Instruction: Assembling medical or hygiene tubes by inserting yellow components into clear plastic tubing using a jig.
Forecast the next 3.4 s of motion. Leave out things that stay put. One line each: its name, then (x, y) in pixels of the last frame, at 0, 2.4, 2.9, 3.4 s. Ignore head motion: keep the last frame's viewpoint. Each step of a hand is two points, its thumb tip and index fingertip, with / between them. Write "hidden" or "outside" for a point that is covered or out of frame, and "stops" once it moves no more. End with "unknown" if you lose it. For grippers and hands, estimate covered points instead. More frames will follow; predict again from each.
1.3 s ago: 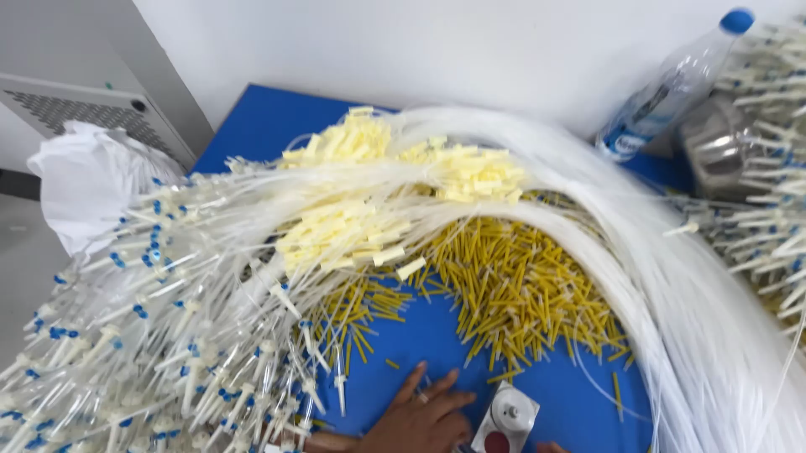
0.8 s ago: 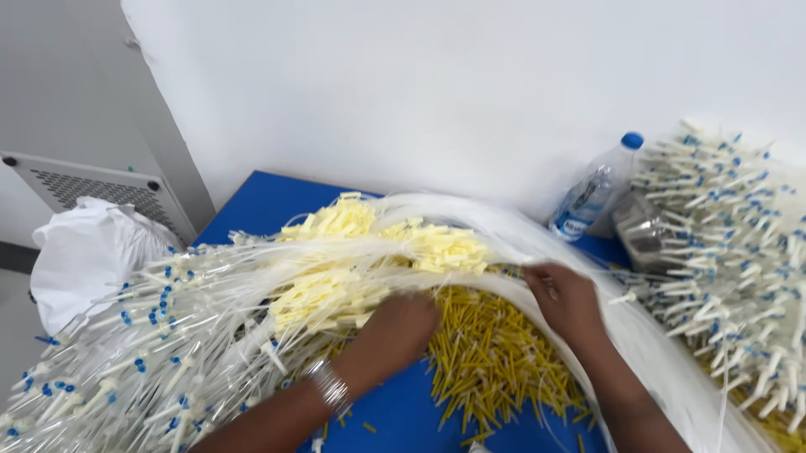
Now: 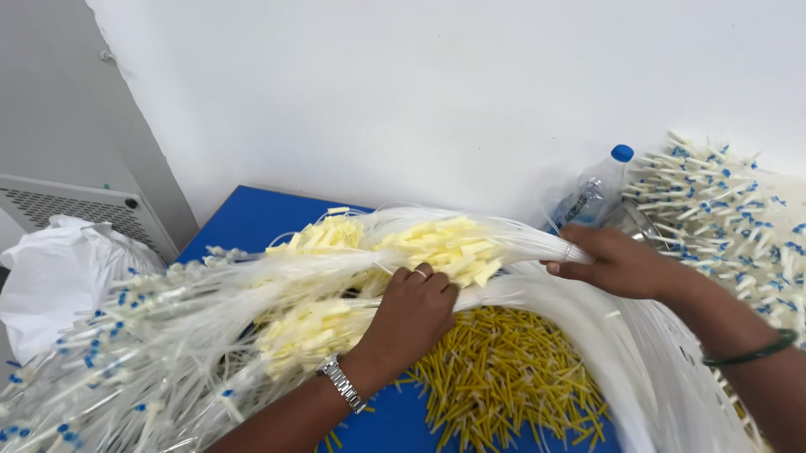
large clear tube bundle with pale yellow clamps: (443, 249) hidden hidden outside
right hand: (544, 268)/(553, 258) outside/(205, 443) outside outside

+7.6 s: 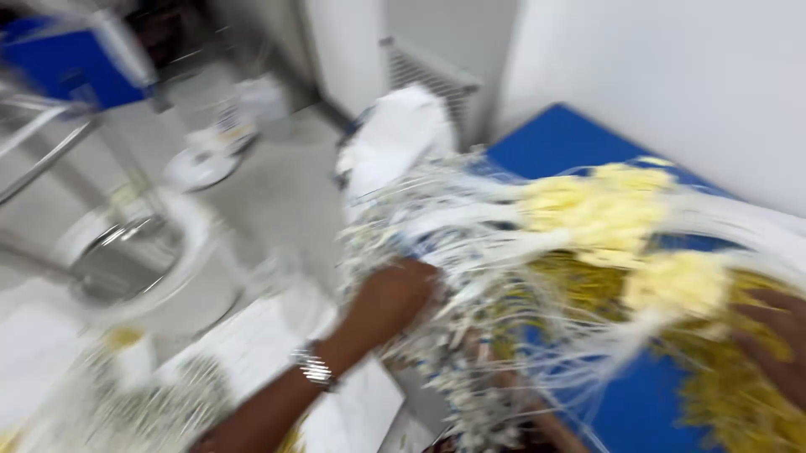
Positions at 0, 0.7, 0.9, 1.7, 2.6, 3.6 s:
clear tube bundle with pale yellow clamps: (678, 284) (746, 295) (751, 255) (754, 267) outside (805, 272)
left hand: (424, 298)/(429, 287) (696, 324)/(699, 282) (722, 244)/(746, 214) (655, 248)/(732, 234) outside outside
right hand: (751, 346)/(757, 318) outside outside outside outside outside

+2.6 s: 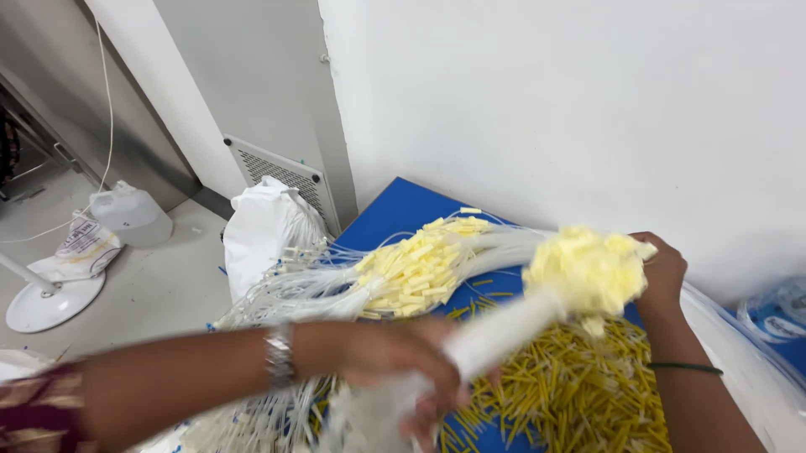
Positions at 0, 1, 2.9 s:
clear tube bundle with pale yellow clamps: (586, 271) (483, 279) (486, 293)
left hand: (450, 400)/(469, 388) (741, 322)/(772, 304) outside
right hand: (616, 251)/(622, 247) (763, 365)/(795, 345) outside

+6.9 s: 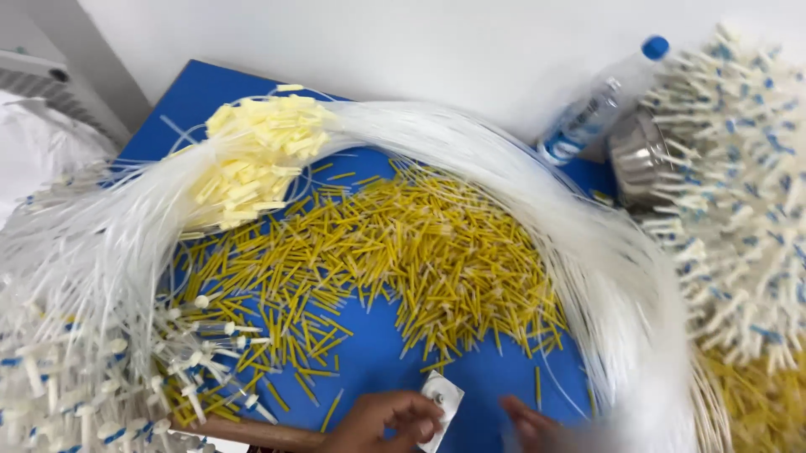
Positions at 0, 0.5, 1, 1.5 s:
metal jig with red disc: (437, 408) (444, 388) (444, 388) hidden
left hand: (427, 424)/(436, 413) (489, 433)/(493, 404) (515, 422)/(508, 421) (497, 438)/(494, 430)

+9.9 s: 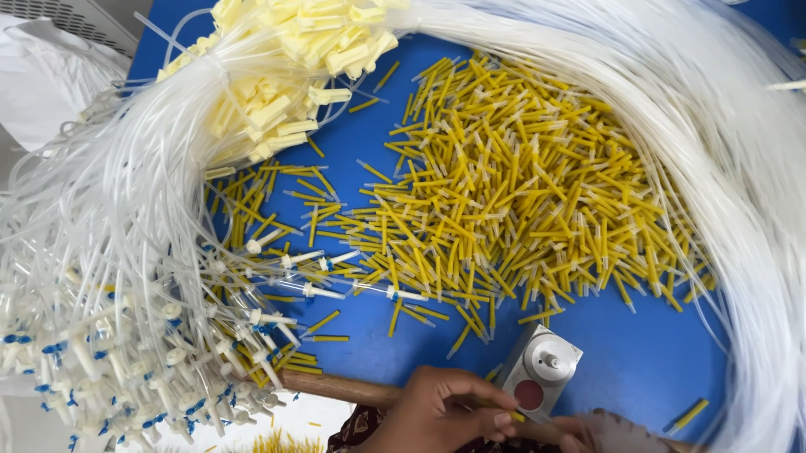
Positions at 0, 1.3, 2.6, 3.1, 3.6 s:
clear tube bundle with pale yellow clamps: (296, 63) (272, 89) (275, 107) (277, 94) (255, 111)
small yellow tube component: (514, 414) (526, 439) (486, 425) (496, 417) (523, 435)
left hand: (505, 420)/(507, 409) (512, 434)/(515, 420) (479, 432)/(472, 415) (501, 422)/(500, 413) (509, 430)/(525, 426)
right hand: (563, 438)/(546, 421) (540, 449)/outside (585, 440)/(613, 401) (560, 438)/(549, 416) outside/(542, 450)

